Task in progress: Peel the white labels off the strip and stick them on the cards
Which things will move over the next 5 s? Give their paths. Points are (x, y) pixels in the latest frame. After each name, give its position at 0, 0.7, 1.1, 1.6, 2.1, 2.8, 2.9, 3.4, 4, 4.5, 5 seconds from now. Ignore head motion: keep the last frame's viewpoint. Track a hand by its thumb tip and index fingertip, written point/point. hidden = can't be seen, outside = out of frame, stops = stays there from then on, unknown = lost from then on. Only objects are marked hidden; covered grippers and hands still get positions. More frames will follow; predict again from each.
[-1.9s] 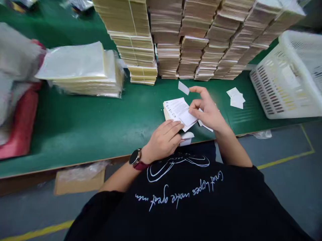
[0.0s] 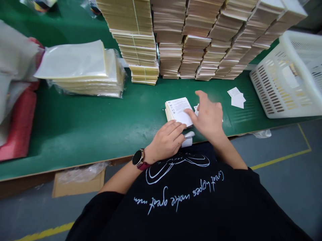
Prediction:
white label strip: (188, 139) (189, 141) (186, 139) (190, 142) (186, 144) (194, 139) (187, 140) stops
white label: (185, 118) (192, 116) hidden hidden hidden hidden hidden hidden hidden hidden hidden
white label: hidden hidden hidden hidden (216, 95) (242, 108) (226, 89) (190, 92) (198, 77) (223, 80) (193, 115)
white label: hidden hidden hidden hidden (189, 139) (215, 131) (210, 117) (190, 115) (188, 117) (208, 115) hidden
white printed folded card: (181, 112) (189, 111) (215, 122) (215, 122) (215, 122) (215, 122) (215, 122) hidden hidden hidden hidden
white printed folded card: hidden hidden (184, 112) (184, 112) (184, 112) (184, 112) (184, 112) (184, 112) (183, 112) (207, 109) (208, 127)
left hand: (183, 139)/(182, 140) (184, 140)/(182, 141) (180, 139)/(178, 140) (182, 140)/(190, 138) (178, 132)/(175, 141) (181, 134)/(183, 136) (178, 134)/(182, 135) (178, 135)/(183, 134) (177, 134)/(182, 134) (179, 138)/(183, 137) (179, 138)/(183, 136)
right hand: (186, 110)/(192, 102) (194, 108)/(192, 103) (215, 115)/(217, 106) (196, 137)/(196, 139) (195, 143)/(214, 111) (226, 129)/(247, 120) (220, 113)/(229, 99) (194, 110)/(194, 97) (193, 106)/(195, 90) (213, 109)/(223, 87) (194, 108)/(195, 109)

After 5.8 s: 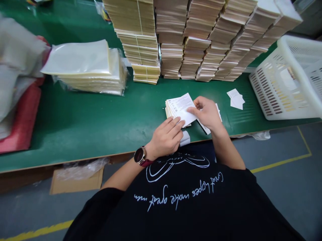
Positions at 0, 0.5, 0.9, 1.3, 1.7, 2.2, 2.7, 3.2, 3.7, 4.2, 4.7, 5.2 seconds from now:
white label strip: (185, 139) (185, 139) (180, 138) (189, 140) (182, 140) (189, 140) (187, 146) (187, 143) (186, 137) stops
white label: hidden hidden hidden hidden hidden (225, 132) (190, 104) (193, 109) (218, 87) (192, 88) (189, 92) (202, 79)
white label: hidden hidden hidden hidden hidden hidden hidden (187, 141) (206, 113) (190, 113) (186, 118) (190, 115)
white printed folded card: (184, 110) (186, 110) (214, 122) (214, 122) (214, 122) (214, 122) (214, 122) (214, 122) (214, 122) hidden hidden hidden
left hand: (178, 136)/(182, 135) (178, 136)/(182, 135) (173, 134)/(175, 136) (180, 132)/(184, 127) (177, 132)/(180, 136) (180, 132)/(171, 145) (181, 138)/(187, 137) (180, 136)/(183, 139) (178, 133)/(183, 133) stops
right hand: (187, 109)/(193, 110) (194, 105)/(192, 92) (213, 115)/(217, 102) (193, 134)/(192, 131) (212, 140)/(217, 125) (208, 134)/(221, 118) (189, 140)/(200, 109) (195, 133)/(205, 114) (213, 108)/(227, 91) (192, 106)/(198, 88) (191, 107)/(191, 91) (194, 107)/(207, 83)

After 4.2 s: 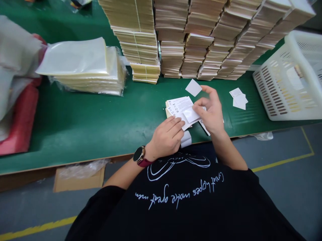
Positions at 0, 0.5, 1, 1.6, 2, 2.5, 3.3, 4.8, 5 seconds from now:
white label: (194, 88) (190, 93) (205, 79) (193, 114) (186, 120) (190, 118) hidden hidden hidden
white label: hidden hidden hidden hidden hidden hidden (185, 135) (193, 88) (187, 89)
white printed folded card: (184, 112) (184, 112) (187, 111) (207, 121) (207, 121) (207, 121) hidden hidden hidden
white printed folded card: hidden hidden hidden (183, 113) (183, 113) (185, 111) (214, 120) hidden hidden
right hand: (194, 106)/(200, 88) (193, 108)/(193, 92) (196, 108)/(210, 83) (199, 110)/(197, 109) (187, 113)/(186, 113) (189, 111)/(196, 112) (191, 139)/(188, 133) (197, 109)/(201, 92) (192, 110)/(194, 95)

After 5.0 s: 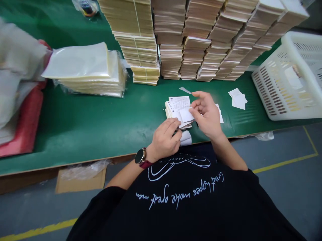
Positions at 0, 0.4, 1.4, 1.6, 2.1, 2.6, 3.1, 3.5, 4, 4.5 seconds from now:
white label: (185, 90) (180, 93) (231, 75) (229, 71) (261, 57) (198, 78) (220, 70) (286, 52) (227, 97) (199, 111)
white label: (187, 114) (185, 117) (208, 115) (203, 115) (216, 107) (188, 115) hidden hidden hidden hidden
white printed folded card: (181, 110) (181, 110) (206, 108) (202, 108) (214, 99) (186, 109) (189, 110) (224, 105) (204, 125) (204, 125)
right hand: (191, 111)/(192, 95) (187, 111)/(184, 98) (215, 109)/(230, 84) (212, 108)/(232, 82) (224, 97)/(255, 68) (191, 109)/(197, 85) (203, 103)/(219, 79) (243, 97)/(281, 70) (227, 114)/(233, 102) (203, 106)/(204, 107)

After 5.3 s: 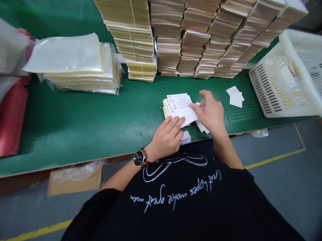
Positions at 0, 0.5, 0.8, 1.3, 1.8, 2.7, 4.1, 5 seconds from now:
white label strip: (186, 138) (185, 138) (182, 137) (183, 144) (185, 143) (182, 137) (182, 139) (184, 139)
white label: (188, 116) (196, 111) hidden hidden hidden hidden hidden hidden
white label: hidden hidden hidden (182, 143) (197, 101) (186, 93) (211, 76) (187, 115)
white label: hidden hidden hidden hidden (185, 139) (187, 116) (193, 113) hidden
white printed folded card: (184, 111) (196, 104) (212, 118) (212, 118) (212, 118) hidden hidden hidden
white printed folded card: hidden (181, 111) (181, 111) (181, 111) (181, 111) (181, 111) (191, 108) (212, 108)
left hand: (179, 136)/(181, 134) (178, 136)/(182, 136) (175, 133)/(174, 137) (179, 139)/(182, 139) (176, 134)/(175, 140) (173, 133)/(179, 131) (175, 134)/(178, 134) (178, 138)/(183, 137)
right hand: (189, 106)/(194, 99) (203, 102)/(204, 100) (206, 130)/(209, 112) (189, 139)/(186, 139) (191, 138)/(206, 112) (189, 106)/(192, 92) (200, 108)/(211, 84) (190, 109)/(192, 110)

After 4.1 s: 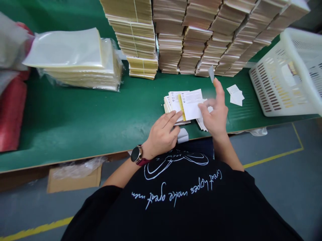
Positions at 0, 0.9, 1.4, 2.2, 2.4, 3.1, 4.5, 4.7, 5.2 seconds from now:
white label strip: (183, 136) (184, 136) (184, 136) (184, 138) (184, 136) (188, 136) (190, 133) (184, 133) (184, 132)
white label: (212, 73) (188, 112) (187, 114) (207, 112) hidden hidden hidden hidden hidden
white label: hidden hidden hidden hidden hidden (205, 102) (237, 106) (197, 84) (185, 86)
white label: hidden hidden hidden hidden hidden hidden (213, 122) (192, 110) (187, 110)
white printed folded card: (192, 105) (213, 105) (213, 105) hidden hidden hidden hidden hidden hidden
white printed folded card: (176, 106) (176, 106) (176, 106) (205, 108) (208, 111) (208, 111) (208, 111) (208, 111) hidden
left hand: (175, 131)/(179, 131) (178, 135)/(183, 134) (178, 134)/(181, 133) (179, 135)/(176, 137) (179, 134)/(172, 138) (178, 129)/(176, 134) (177, 131)/(181, 129) stops
right hand: (201, 105)/(212, 81) (191, 106)/(192, 107) (184, 107)/(194, 99) (211, 105)/(212, 103) (202, 123)/(204, 109) (199, 136)/(217, 115) (223, 121)/(243, 114) (198, 104)/(206, 88) (189, 105)/(191, 88)

